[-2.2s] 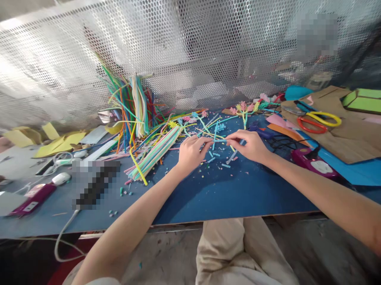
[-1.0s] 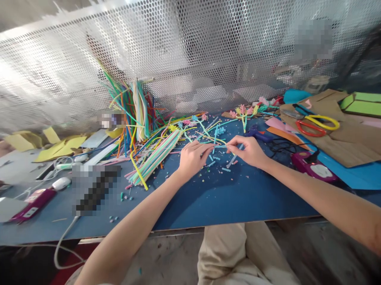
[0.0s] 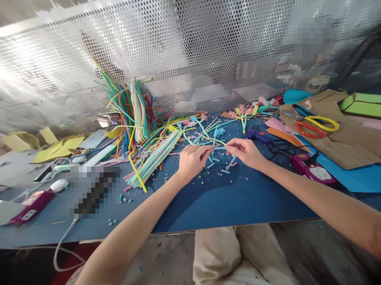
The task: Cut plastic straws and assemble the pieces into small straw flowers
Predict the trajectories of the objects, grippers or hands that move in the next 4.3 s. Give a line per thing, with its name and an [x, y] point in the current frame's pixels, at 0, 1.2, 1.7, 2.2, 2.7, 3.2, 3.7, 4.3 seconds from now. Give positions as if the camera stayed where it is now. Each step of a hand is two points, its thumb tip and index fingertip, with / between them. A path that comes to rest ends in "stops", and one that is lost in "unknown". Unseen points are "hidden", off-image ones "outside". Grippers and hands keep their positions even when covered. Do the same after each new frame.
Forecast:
long light blue fuzzy stick: [214, 140] [214, 140] [214, 140] [214, 140] [214, 140] [214, 140] [212, 148] [200, 122]
light blue fuzzy stick with bare wire end: [220, 148] [220, 148] [226, 166] [233, 184] [235, 192] stops
left hand: [212, 152]/[213, 147] [202, 146]/[202, 143] [219, 174]/[216, 172] [223, 185]/[223, 183] [214, 161]/[214, 160] [214, 158]/[214, 152] [203, 148]/[205, 147] [206, 144]/[206, 145]
right hand: [227, 148]/[225, 151] [222, 154]/[220, 151] [224, 160]/[218, 160] [229, 148]/[225, 149] [228, 154]/[231, 155] [232, 143]/[225, 142] [228, 150]/[222, 150] [226, 149]/[223, 141]

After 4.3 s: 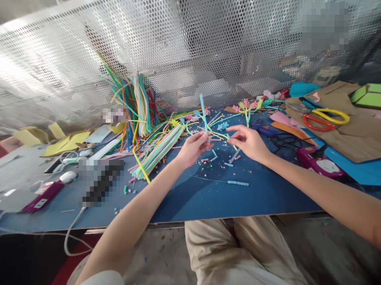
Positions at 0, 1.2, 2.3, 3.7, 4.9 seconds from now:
long light blue fuzzy stick: [204, 113] [210, 121] [220, 123] [232, 122] [213, 117]
left hand: [209, 135]/[209, 137] [223, 146]/[223, 147] [226, 151]/[224, 150] [227, 151]/[227, 150] [218, 141]/[219, 144]
right hand: [229, 141]/[227, 133] [224, 147]/[221, 144] [224, 148]/[223, 146] [226, 144]/[228, 145] unknown

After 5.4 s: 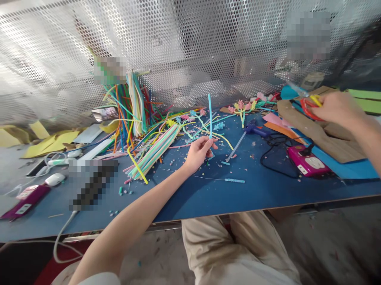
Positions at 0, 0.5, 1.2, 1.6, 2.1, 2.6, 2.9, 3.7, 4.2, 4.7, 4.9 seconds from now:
scissors with orange and yellow handles: hidden [236, 131] [244, 132] [242, 131] [239, 137] [238, 139] [239, 136] [237, 135] [238, 135] [236, 135] [237, 141]
long light blue fuzzy stick: [211, 116] [203, 111] [233, 130] [231, 128] [215, 118] [219, 122] [228, 131] [235, 132] [235, 132] [225, 124] [202, 104]
left hand: [214, 140]/[216, 143] [207, 136]/[210, 137] [228, 155]/[230, 158] [228, 153]/[230, 155] [217, 143]/[219, 144] [220, 146]/[222, 146] [224, 152]/[227, 153] [228, 155]/[232, 157] [230, 157]/[232, 158] [223, 148]/[223, 150] [208, 135]/[209, 135]

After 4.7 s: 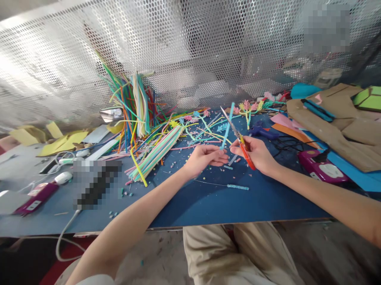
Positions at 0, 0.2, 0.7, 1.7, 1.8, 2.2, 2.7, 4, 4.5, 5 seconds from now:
scissors with orange and yellow handles: [240, 139] [241, 145] [238, 157] [235, 155] [237, 153] [241, 141] [246, 138] [251, 134] stops
long light blue fuzzy stick: [228, 126] [203, 105] [229, 122] hidden hidden hidden hidden [214, 142] [207, 143] [203, 111]
short light blue fuzzy piece: hidden hidden hidden [216, 149] [215, 146] [223, 150] [229, 150] [235, 148] stops
left hand: [226, 152]/[225, 154] [209, 138]/[211, 138] [217, 153]/[220, 152] [217, 151]/[219, 151] [215, 146]/[217, 147] [224, 150]/[222, 154] [230, 156]/[228, 160] [219, 153]/[216, 149] [203, 146]/[202, 148] [200, 131]/[201, 133]
right hand: [232, 151]/[235, 148] [231, 157]/[238, 152] [232, 172]/[237, 165] [234, 165]/[240, 162] [233, 163]/[238, 160] [230, 154]/[235, 150] [231, 153]/[235, 149] [235, 145]/[242, 145] stops

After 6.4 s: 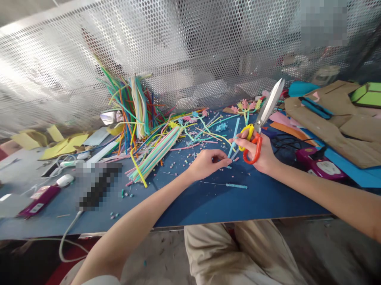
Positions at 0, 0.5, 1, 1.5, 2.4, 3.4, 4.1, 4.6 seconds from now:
scissors with orange and yellow handles: [258, 127] [261, 128] [257, 129] [247, 137] [246, 134] [235, 152] stops
long light blue fuzzy stick: [235, 137] [237, 136] [227, 131] [227, 129] [234, 138] [215, 119] [227, 127] hidden
left hand: [232, 161]/[228, 165] [213, 142]/[214, 144] [229, 153]/[227, 155] [227, 152]/[224, 149] [229, 157]/[227, 156] [210, 142]/[210, 145] [215, 148]/[214, 151] [214, 147]/[214, 149]
right hand: [238, 140]/[244, 138] [240, 137]/[246, 135] [236, 143]/[243, 140] [231, 150]/[234, 147] [230, 148]/[234, 147] [227, 166]/[234, 160] [227, 169]/[234, 162] [228, 166]/[236, 163]

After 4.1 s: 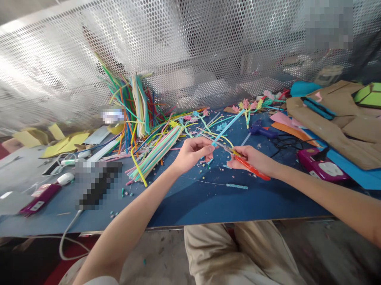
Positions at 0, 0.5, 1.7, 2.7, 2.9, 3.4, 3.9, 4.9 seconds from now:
scissors with orange and yellow handles: [236, 154] [236, 155] [245, 138] [236, 147] [236, 147] [240, 143] [240, 141] [250, 131]
short light blue fuzzy piece: hidden [214, 144] [228, 153] hidden hidden [226, 158] [225, 156] [223, 156]
left hand: [215, 148]/[214, 151] [215, 147]/[215, 149] [233, 161]/[229, 167] [230, 171]/[229, 157] [231, 171]/[228, 158] [229, 167]/[225, 155] [228, 165]/[226, 151] [227, 164]/[223, 153]
right hand: [228, 169]/[235, 163] [229, 166]/[237, 164] [230, 156]/[236, 150] [227, 164]/[234, 157] [227, 164]/[235, 158] [228, 155]/[233, 154] [229, 155]/[236, 155] [239, 140]/[242, 137]

